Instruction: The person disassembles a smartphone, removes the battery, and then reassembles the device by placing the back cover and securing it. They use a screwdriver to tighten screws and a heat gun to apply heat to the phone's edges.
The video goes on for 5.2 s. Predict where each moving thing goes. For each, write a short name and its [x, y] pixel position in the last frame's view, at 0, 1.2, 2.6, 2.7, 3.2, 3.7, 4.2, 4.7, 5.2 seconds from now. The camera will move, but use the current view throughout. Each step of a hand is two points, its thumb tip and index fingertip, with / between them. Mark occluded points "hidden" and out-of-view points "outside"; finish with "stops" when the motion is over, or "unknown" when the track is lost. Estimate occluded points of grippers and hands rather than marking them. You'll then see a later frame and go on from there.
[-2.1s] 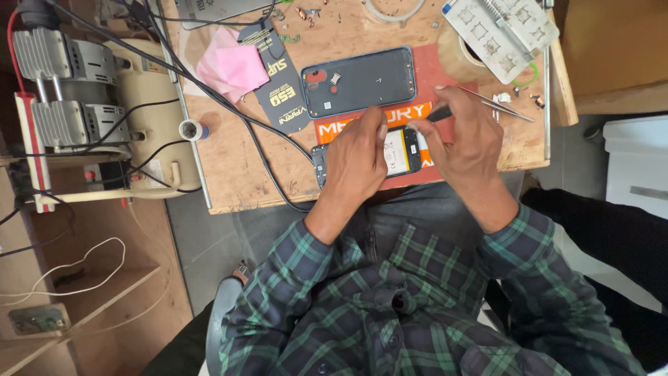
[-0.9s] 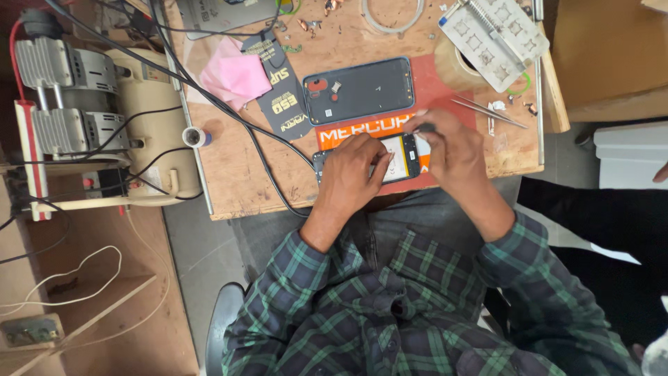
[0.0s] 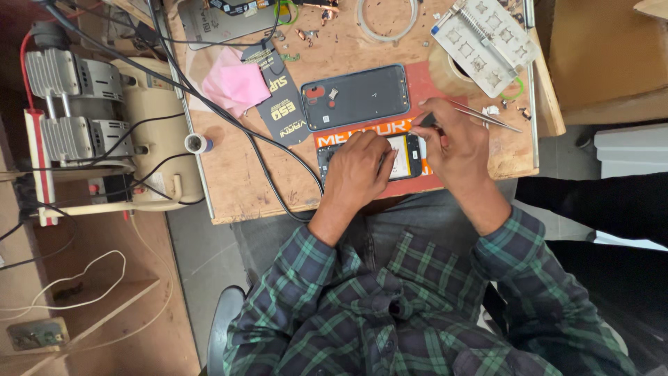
black and pink precision screwdriver: [426, 121] [460, 136] [429, 142] [430, 142] [432, 141] [426, 147] [425, 147] [426, 145] [432, 149]
left hand: [393, 151]/[385, 152] [417, 156]/[411, 149] [374, 121]/[378, 106] [365, 107]/[364, 94] [375, 94]/[369, 102] [360, 108]/[356, 108] [387, 142]/[375, 148] [387, 145]/[379, 147] [387, 143]/[380, 144]
right hand: [419, 123]/[427, 101] [445, 141]/[476, 109] [424, 150]/[429, 123] [426, 144]/[432, 118] [420, 147]/[435, 118] [419, 146]/[425, 132] [417, 148]/[426, 133] [419, 148]/[429, 131] [437, 148]/[430, 129]

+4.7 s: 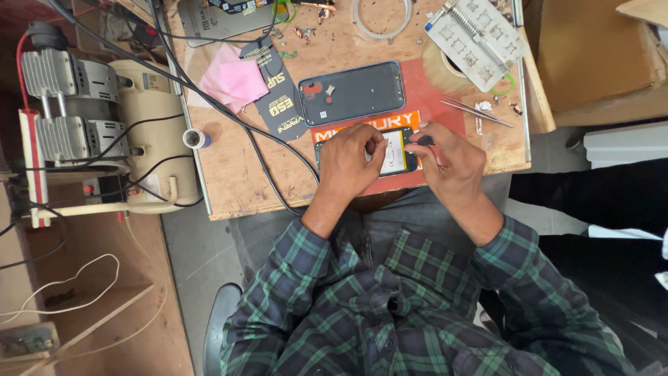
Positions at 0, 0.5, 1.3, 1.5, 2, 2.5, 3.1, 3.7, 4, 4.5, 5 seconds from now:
black and pink precision screwdriver: [423, 141] [429, 145] [454, 132] [462, 138] [453, 143] [442, 150] [429, 160] [435, 160] [434, 162] [421, 163] [423, 162]
opened smartphone with white battery: [388, 154] [388, 154] [388, 154] [388, 154] [388, 154] [388, 154] [351, 150] [387, 151] stops
left hand: [384, 142]/[376, 144] [384, 140]/[377, 141] [388, 149]/[381, 147] [406, 161]/[400, 158] [410, 161]/[404, 155] [409, 165]/[403, 156] [392, 176]/[404, 162] [383, 168]/[393, 142] [383, 167]/[390, 140] [384, 169]/[390, 141] [387, 177]/[391, 143]
right hand: [416, 144]/[426, 127] [433, 145]/[426, 125] [434, 133]/[471, 102] [438, 143]/[483, 111] [430, 148]/[470, 117] [434, 152]/[451, 124] [435, 161]/[432, 140] [420, 162]/[437, 137] [417, 163]/[436, 140] [432, 174]/[420, 162] [425, 163]/[428, 150]

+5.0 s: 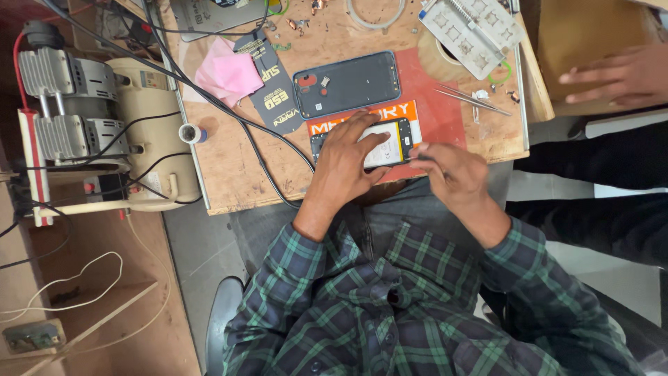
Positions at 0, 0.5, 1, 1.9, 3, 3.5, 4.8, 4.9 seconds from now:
black and pink precision screwdriver: [420, 156] [423, 157] [421, 156] [465, 135] [466, 138] [464, 147] [426, 120] [424, 125]
opened smartphone with white battery: [378, 147] [377, 149] [377, 149] [374, 141] [391, 142] [342, 140] [336, 150] [391, 145]
left hand: [384, 171]/[387, 136] [383, 171]/[385, 136] [383, 171]/[385, 137] [382, 165]/[380, 129] [388, 124]/[383, 123] [410, 154]/[402, 150] [388, 142]/[403, 127] [381, 136]/[399, 119]
right hand: [421, 156]/[424, 143] [419, 157]/[425, 144] [416, 158]/[421, 147] [441, 137]/[488, 116] [449, 139]/[488, 119] [440, 147]/[487, 120] [429, 125]/[430, 99] [413, 128]/[427, 103]

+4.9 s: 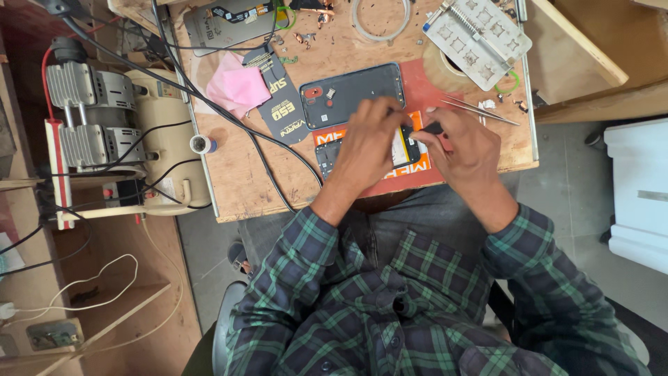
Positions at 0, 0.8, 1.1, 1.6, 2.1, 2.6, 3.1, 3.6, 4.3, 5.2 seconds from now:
black and pink precision screwdriver: [430, 129] [432, 123] [434, 122] [420, 131] [426, 122] [486, 113] [475, 128] [464, 132] [437, 134] [434, 136]
opened smartphone with white battery: [397, 148] [382, 147] [382, 147] [382, 147] [382, 147] [382, 147] [382, 147] [382, 147] [347, 148] [370, 148]
left hand: [388, 141]/[405, 124] [377, 92]/[371, 92] [380, 89]/[372, 86] [386, 90]/[373, 91] [379, 91]/[376, 89] [403, 118]/[390, 116] [421, 144]/[412, 138] [422, 149]/[414, 140] [397, 147]/[410, 136] [391, 201]/[400, 162]
right hand: [419, 132]/[433, 108] [421, 129]/[429, 100] [416, 128]/[436, 102] [422, 138]/[419, 117] [426, 124]/[425, 100] [458, 121]/[509, 87] [452, 132]/[502, 104] [450, 136]/[484, 104] [439, 138]/[440, 112] [430, 146]/[435, 119]

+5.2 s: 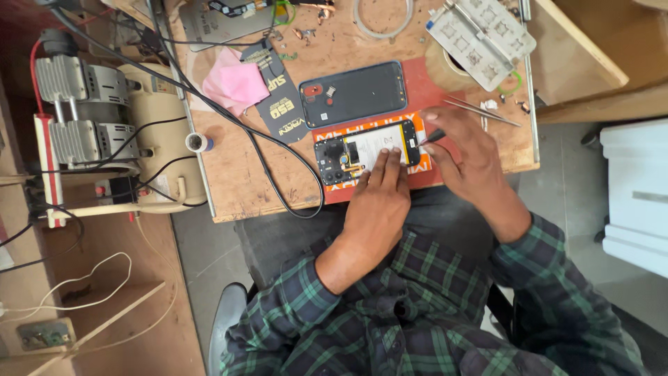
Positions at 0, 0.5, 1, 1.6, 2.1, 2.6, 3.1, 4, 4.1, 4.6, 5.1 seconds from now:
black and pink precision screwdriver: [434, 137] [434, 135] [431, 141] [432, 143] [468, 129] [477, 131] [464, 145] [432, 150] [432, 150] [431, 151] [444, 143]
opened smartphone with white battery: [367, 150] [366, 151] [366, 151] [367, 151] [381, 147] [381, 147] [381, 147] [348, 146] [347, 146] [340, 152] [364, 144]
left hand: [389, 202]/[399, 163] [391, 204]/[397, 163] [392, 206]/[397, 163] [393, 191]/[400, 161] [366, 96]/[366, 97] [384, 118]/[379, 111] [411, 158]/[407, 152] [401, 167]/[408, 149] [401, 167]/[408, 148] [387, 162]/[402, 140] [382, 188]/[398, 147]
right hand: [430, 147]/[435, 120] [427, 138]/[437, 118] [417, 146]/[431, 123] [433, 146]/[435, 126] [449, 135]/[486, 102] [452, 136]/[503, 104] [440, 152]/[484, 117] [441, 154]/[432, 128] [439, 155]/[432, 129] [428, 161]/[428, 136] [424, 149]/[449, 114]

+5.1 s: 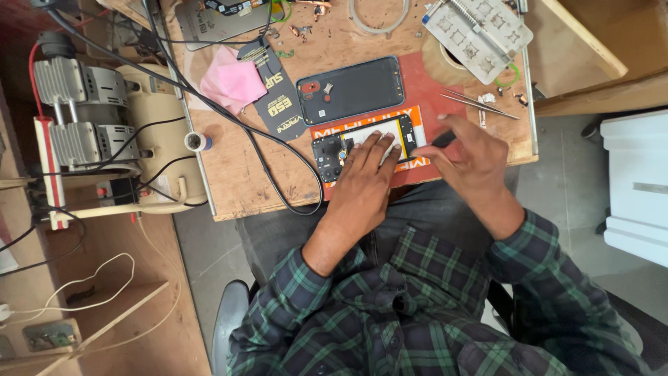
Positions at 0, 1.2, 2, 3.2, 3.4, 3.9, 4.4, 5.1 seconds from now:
black and pink precision screwdriver: [441, 141] [418, 156] [441, 115] hidden hidden [445, 127] stops
blue phone back cover with dark inside: [351, 90] [351, 90] [351, 90] [334, 111] [357, 136] [401, 123] [432, 95] [368, 156]
opened smartphone with white battery: [361, 144] [362, 145] [360, 158] [352, 176] [352, 176] [355, 164] [354, 166] [315, 150]
small silver metal piece: [328, 88] [328, 88] [328, 88] [426, 97] hidden hidden hidden [424, 102]
left hand: [381, 188]/[395, 147] [386, 199]/[396, 150] [391, 202]/[410, 164] [309, 149]/[281, 97] [312, 172]/[295, 126] [337, 193]/[310, 138] [329, 191]/[310, 141] [311, 174]/[311, 120]
right hand: [422, 147]/[446, 112] [435, 160]/[418, 148] [437, 129]/[439, 103] [425, 109]/[425, 96] [424, 115]/[403, 102] [449, 139]/[406, 138] [475, 136]/[419, 114] [390, 197]/[378, 163]

